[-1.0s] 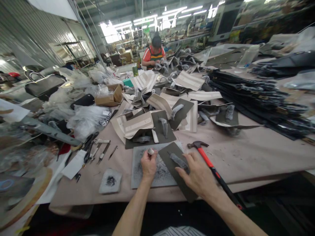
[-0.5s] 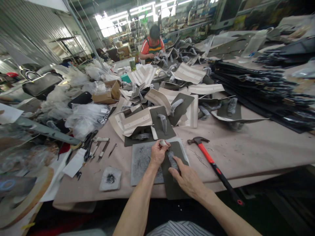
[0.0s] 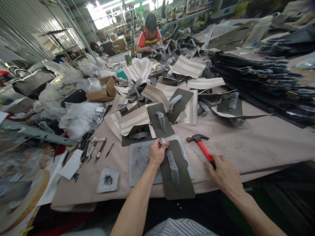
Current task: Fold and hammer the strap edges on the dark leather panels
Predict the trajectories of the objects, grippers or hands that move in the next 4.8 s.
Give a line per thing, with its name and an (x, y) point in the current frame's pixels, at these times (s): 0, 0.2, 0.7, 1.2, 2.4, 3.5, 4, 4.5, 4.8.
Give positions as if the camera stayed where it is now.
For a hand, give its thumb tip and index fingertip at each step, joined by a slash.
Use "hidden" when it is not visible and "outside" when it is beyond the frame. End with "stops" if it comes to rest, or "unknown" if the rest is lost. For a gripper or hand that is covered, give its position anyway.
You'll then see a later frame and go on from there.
red-handled claw hammer: (207, 153) (207, 154) (199, 136) hidden (208, 156) (206, 152) (210, 137) (205, 149) (202, 155)
metal punch tool: (162, 142) (163, 141) (166, 143) (168, 145) (141, 135) (166, 144) (171, 147) stops
left hand: (168, 143)/(166, 142) (168, 143)/(167, 143) (170, 147)/(171, 145) (170, 147)/(172, 147) (150, 135)/(148, 134) (172, 147)/(170, 145) (173, 152)/(175, 151) stops
right hand: (207, 161)/(211, 158) (209, 160)/(211, 161) (198, 149)/(202, 156) unknown

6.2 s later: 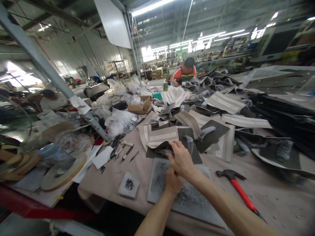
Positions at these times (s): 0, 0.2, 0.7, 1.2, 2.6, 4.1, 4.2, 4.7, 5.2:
red-handled claw hammer: (241, 191) (241, 191) (241, 191) (241, 191) (241, 191) (252, 173) outside (241, 192) (246, 198)
metal punch tool: (177, 168) (178, 168) (178, 166) (172, 162) (196, 168) (200, 173) (201, 174) (200, 174) (182, 153)
dark leather panel with wrapped strap: hidden hidden (186, 148) (203, 181) (203, 201) (205, 205) stops
left hand: (183, 170)/(183, 169) (182, 172)/(182, 170) (183, 170)/(181, 169) (177, 163)/(175, 164) (202, 172)/(200, 170) (202, 177)/(205, 179) (202, 178)/(205, 180) (202, 180)/(204, 180) (190, 157)/(187, 157)
right hand: (169, 155)/(167, 145) (168, 145)/(168, 141) (195, 153)/(196, 159) (218, 196)/(216, 197) (205, 207)/(203, 199) (261, 191)/(274, 204) (289, 186)/(284, 195) (247, 204)/(251, 209) (209, 200)/(206, 199)

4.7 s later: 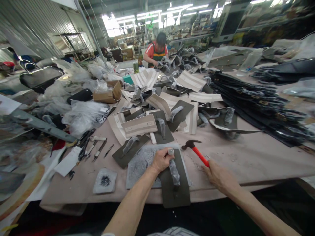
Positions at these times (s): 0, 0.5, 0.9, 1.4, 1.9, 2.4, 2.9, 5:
red-handled claw hammer: (201, 157) (204, 159) (204, 159) (204, 159) (202, 159) (192, 158) (195, 162) hidden
metal punch tool: (171, 152) (153, 137) (161, 143) (167, 147) (169, 150) (170, 154) (172, 156) hidden
dark leather panel with wrapped strap: (130, 149) (130, 149) (130, 149) (130, 149) (130, 149) (130, 149) (130, 149) (157, 143)
left hand: (172, 156)/(174, 156) (159, 139)/(158, 140) (168, 145)/(165, 142) (172, 150)/(171, 150) (173, 154)/(173, 153) (172, 157)/(174, 157) (173, 158)/(175, 158) unknown
right hand: (204, 164)/(206, 167) (177, 172)/(175, 171) (171, 167)/(171, 161) (192, 167)/(194, 161) (205, 167)/(206, 169) (200, 162)/(208, 169) (200, 168)/(207, 176) (159, 134)/(161, 130)

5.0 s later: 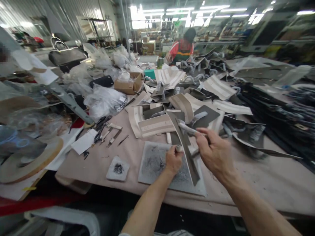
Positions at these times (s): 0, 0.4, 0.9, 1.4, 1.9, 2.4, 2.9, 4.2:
red-handled claw hammer: hidden (230, 171) (230, 171) (225, 169) (234, 155) (226, 164) (220, 170) (230, 173)
metal punch tool: hidden (172, 147) (179, 147) (180, 148) (183, 151) (184, 152) (184, 153) (181, 149)
dark leather panel with wrapped strap: (184, 143) (182, 178) (184, 179) (185, 179) (185, 179) (185, 179) (185, 179) (190, 185)
right hand: (195, 134)/(193, 130) (186, 172)/(184, 172) (197, 173)/(196, 164) (231, 183)/(234, 184) (232, 169)/(233, 179) unknown

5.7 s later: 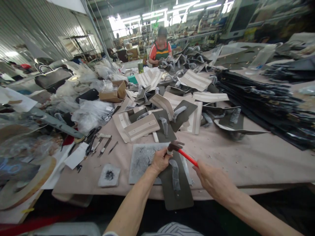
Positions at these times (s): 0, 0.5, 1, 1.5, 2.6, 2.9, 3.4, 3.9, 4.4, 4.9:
red-handled claw hammer: (190, 159) (200, 154) (200, 154) (200, 154) (200, 154) (200, 154) (206, 156) (201, 141) (254, 113) (203, 155)
metal punch tool: (169, 152) (169, 152) (158, 145) (159, 149) (153, 144) (164, 144) (166, 144) (168, 147) stops
dark leather panel with wrapped strap: (176, 179) (176, 179) (194, 155) hidden hidden hidden hidden hidden hidden hidden
dark leather panel with wrapped strap: (142, 127) (142, 127) (142, 127) (140, 128) (174, 172) (173, 173) (175, 173) stops
left hand: (170, 154)/(173, 154) (171, 156)/(173, 155) (162, 147)/(161, 148) (163, 149)/(163, 147) (158, 144)/(157, 143) (170, 146)/(168, 145) (170, 147)/(169, 146) (171, 150)/(172, 150) stops
right hand: (200, 162)/(205, 169) (193, 160)/(195, 153) (195, 141)/(193, 143) (145, 129)/(148, 123) (183, 195)/(173, 193) (180, 203)/(171, 193) (211, 166)/(213, 164) (199, 152)/(203, 160) (218, 139)/(216, 143) (207, 163)/(209, 164)

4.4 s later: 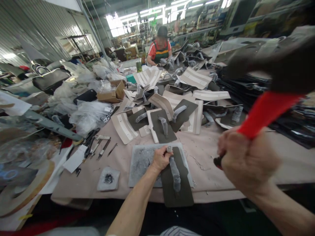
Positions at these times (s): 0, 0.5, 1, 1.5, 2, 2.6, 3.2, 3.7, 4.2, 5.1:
red-handled claw hammer: (261, 115) (204, 157) (209, 161) (209, 161) (209, 161) (207, 160) (188, 152) (195, 157) (202, 158) (202, 158)
metal punch tool: (169, 149) (169, 150) (157, 139) (157, 144) (165, 146) (168, 146) (170, 150) (171, 153) (170, 150) hidden
left hand: (170, 153)/(172, 152) (171, 154)/(173, 152) (165, 141)/(163, 142) (163, 145)/(161, 145) (170, 148)/(168, 147) (171, 149)/(171, 148) (172, 152)/(173, 153) (172, 153)/(175, 153) (173, 155)/(174, 153) (158, 152)/(158, 152)
right hand: (220, 142)/(218, 146) (209, 165)/(210, 166) (173, 178)/(169, 175) (172, 165)/(172, 155) (188, 164)/(190, 154) (208, 167)/(209, 168) (194, 156)/(201, 161) (198, 164)/(205, 171) (186, 169)/(177, 156) (148, 133)/(149, 125)

